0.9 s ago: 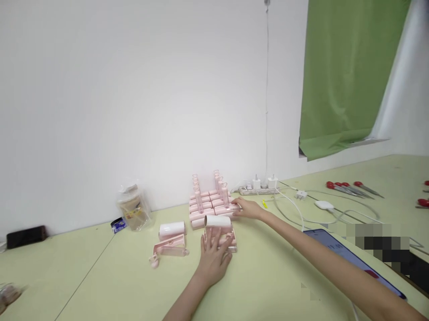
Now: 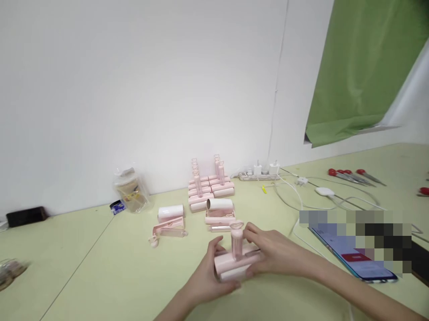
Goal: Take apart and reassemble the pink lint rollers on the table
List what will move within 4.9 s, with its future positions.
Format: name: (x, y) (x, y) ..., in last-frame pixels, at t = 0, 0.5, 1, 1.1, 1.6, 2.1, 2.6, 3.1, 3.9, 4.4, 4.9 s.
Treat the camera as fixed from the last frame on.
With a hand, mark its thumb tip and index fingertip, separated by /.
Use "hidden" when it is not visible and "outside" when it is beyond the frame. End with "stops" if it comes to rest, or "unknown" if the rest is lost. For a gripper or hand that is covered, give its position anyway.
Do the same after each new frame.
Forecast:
thin metal pry tool: hidden hidden (254, 228) (237, 262) (233, 265) (276, 234) (270, 224) (242, 255) (253, 218) (249, 215) hidden
pink lint roller frame: (237, 260) (242, 239) (220, 289) (222, 291) (230, 295) (262, 245) (268, 261) (262, 261) stops
white lint roll: (239, 273) (229, 228) (205, 287) (208, 288) (216, 284) (245, 236) (218, 250) (215, 258) (227, 250) (238, 242) (218, 230)
clear roller cover: (239, 278) (233, 255) stops
clear handle tube: (237, 244) (293, 234) (249, 292) (246, 289) (244, 291) (267, 273) (284, 258) (282, 258) (279, 256) stops
pink handle cap with loop: (237, 227) (341, 236) (281, 290) hidden hidden hidden hidden (314, 257) stops
left hand: (232, 283)/(221, 236) (199, 260)/(200, 237) (223, 281)/(216, 264) (226, 283)/(220, 263) (235, 282)/(227, 276) (261, 234)/(248, 225) (227, 251)/(220, 237) (221, 261)/(215, 244) (235, 256)/(227, 233) (249, 252)/(241, 230) (225, 223)/(218, 215)
right hand: (250, 269)/(242, 249) (263, 247)/(254, 233) (259, 241)/(246, 232) (252, 260)/(235, 252) (258, 281)/(232, 255) (261, 230)/(256, 225) (261, 227)/(268, 233) (244, 254)/(250, 272) (256, 217)/(252, 221) (253, 202)/(246, 195) (229, 259)/(222, 243)

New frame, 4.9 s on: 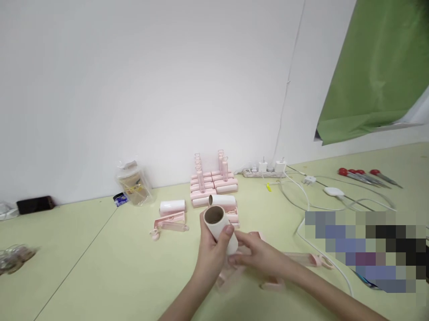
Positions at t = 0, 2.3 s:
pink lint roller frame: (269, 275) (163, 295)
white lint roll: (221, 228) (155, 249)
clear handle tube: (298, 259) (268, 241)
left hand: (229, 222)/(221, 213) (165, 301)/(170, 288)
right hand: (231, 257)/(224, 240) (285, 254)/(275, 249)

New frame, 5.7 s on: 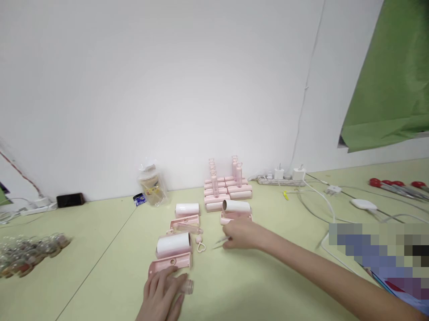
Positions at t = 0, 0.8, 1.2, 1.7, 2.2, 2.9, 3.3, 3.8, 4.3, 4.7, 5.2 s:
thin metal pry tool: (221, 242) (244, 254) (259, 261) (329, 307) (267, 251) (258, 282) (261, 286) (269, 300) (268, 306) (272, 311) (263, 264)
clear handle tube: (184, 287) (174, 276) (169, 270) stops
pink lint roller frame: (240, 189) (254, 185) (252, 258) (269, 279) (241, 291) (245, 298) (252, 305) (256, 307) (257, 308) (261, 310) (263, 309)
white lint roll: hidden hidden (253, 271) (248, 264) (226, 292) (232, 299) (233, 305) (237, 309) (234, 311) (207, 279) (232, 257)
clear roller cover: hidden hidden (255, 277) (250, 255) stops
clear handle tube: (239, 177) (256, 172) (257, 240) (326, 280) (266, 295) (263, 297) hidden hidden hidden hidden (283, 301)
pink handle cap with loop: (239, 166) (257, 159) (259, 219) (405, 291) (292, 296) hidden hidden hidden hidden hidden hidden
left hand: (177, 291)/(186, 278) (176, 288)/(185, 267) (251, 278)/(230, 240) (222, 252)/(226, 239) (236, 282)/(233, 269) (248, 286)/(239, 279) (250, 283)/(232, 279) (248, 285)/(233, 280) (238, 279)/(228, 280) (209, 244)/(207, 253) (238, 261)/(232, 251)
right hand: (225, 245)/(227, 239) (253, 182)/(258, 182) (254, 249)/(262, 256) (278, 286)/(267, 266) (283, 254)/(280, 259) (267, 285)/(248, 257) (267, 294)/(254, 261) (269, 307)/(262, 298) (276, 306)/(270, 300) (276, 320)/(270, 315) (271, 266)/(261, 273)

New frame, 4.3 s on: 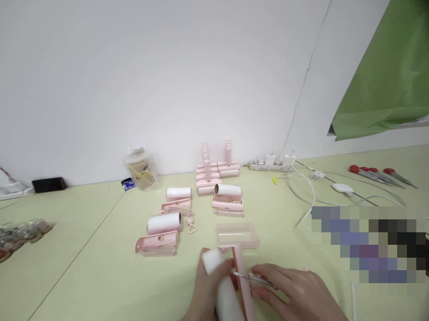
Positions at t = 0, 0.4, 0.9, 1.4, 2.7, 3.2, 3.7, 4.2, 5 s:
thin metal pry tool: (253, 279) (256, 282) (252, 244) (255, 244) (254, 242) (255, 231) (257, 192) (229, 226) hidden
pink lint roller frame: (243, 282) (246, 283) (248, 282) (248, 282) (248, 282) (248, 282) (248, 282) (248, 282) (251, 294)
white lint roll: (222, 285) (197, 259) (221, 238) (226, 236) (230, 235) (224, 237) (236, 209) (215, 195) (242, 233)
left hand: (227, 258)/(217, 258) (200, 227)/(198, 235) (227, 241)/(222, 233) (230, 240)/(226, 231) (233, 239)/(231, 232) (227, 241)/(224, 232) (249, 215)/(239, 198) (221, 191)/(205, 183) (256, 239)/(253, 219)
right hand: (261, 279)/(255, 274) (259, 290)/(253, 285) (259, 245)/(249, 251) (261, 244)/(261, 264) (260, 243)/(258, 261) (263, 234)/(258, 250) (252, 196)/(243, 193) (233, 230)/(226, 225) (276, 280)/(270, 271)

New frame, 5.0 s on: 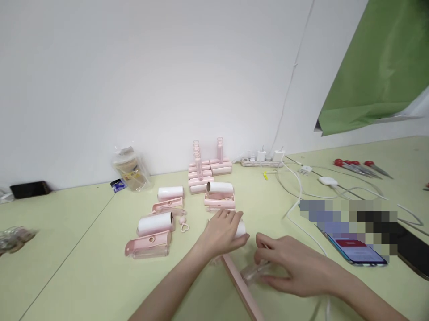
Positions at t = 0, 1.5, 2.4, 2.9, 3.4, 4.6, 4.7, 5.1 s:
thin metal pry tool: hidden (294, 247) hidden hidden hidden (232, 188) (242, 224) (277, 223)
pink lint roller frame: (241, 287) (178, 259) (194, 245) (194, 245) (194, 245) (187, 225) stops
clear handle tube: (256, 270) (275, 235) (217, 271) (223, 273) (227, 275) (205, 241) stops
pink handle cap with loop: hidden hidden (227, 252) (244, 233) (257, 218) (259, 223) stops
pink lint roller frame: (221, 166) (221, 166) (221, 166) (221, 166) (221, 166) (219, 211) (232, 245) (243, 235)
white lint roll: hidden hidden hidden hidden hidden (217, 225) (231, 260) (241, 247)
clear roller cover: hidden hidden hidden hidden hidden (215, 234) (231, 266) (235, 261)
clear handle with pink loop cap: (221, 152) (221, 152) (221, 152) (221, 152) (221, 152) (227, 184) (234, 214) (275, 207)
left hand: (246, 234)/(243, 214) (182, 261)/(183, 255) (234, 270)/(231, 260) unknown
right hand: (265, 272)/(260, 264) (288, 250)/(280, 247) (239, 248)/(237, 248) unknown

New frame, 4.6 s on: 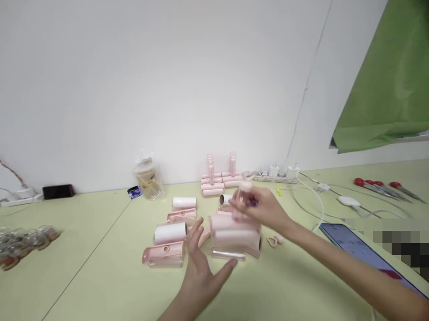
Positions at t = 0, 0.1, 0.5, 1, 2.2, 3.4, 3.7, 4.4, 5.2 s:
thin metal pry tool: (251, 202) (261, 240) (300, 241) outside (273, 304) (275, 256) (259, 241) (272, 219) (259, 264)
pink lint roller frame: (235, 225) (250, 263) (262, 251) (277, 300) outside (259, 283) (262, 287) (285, 260) (271, 243)
white lint roll: (236, 239) (252, 277) (263, 263) (253, 280) outside (241, 287) (242, 284) (253, 262) (226, 256)
clear roller cover: (236, 247) (253, 282) (254, 280) hidden (248, 262) stops
clear handle with pink loop cap: (243, 198) (252, 229) (295, 225) (368, 280) outside (276, 282) (302, 294) (306, 275) (309, 259)
left hand: (224, 258)/(205, 230) (234, 277)/(215, 238) (241, 288)/(226, 247) outside/(241, 264) (261, 304)/(250, 283) (251, 254)/(236, 248) (263, 261)/(243, 249) (264, 238)/(247, 235) (232, 259)/(230, 252)
right hand: (230, 200)/(238, 206) (239, 232)/(249, 237) (274, 227)/(276, 234) (346, 308)/(312, 270) outside/(268, 297) (275, 260)/(259, 241) (256, 256)/(253, 254) (277, 230)/(283, 240) (262, 265)/(248, 267)

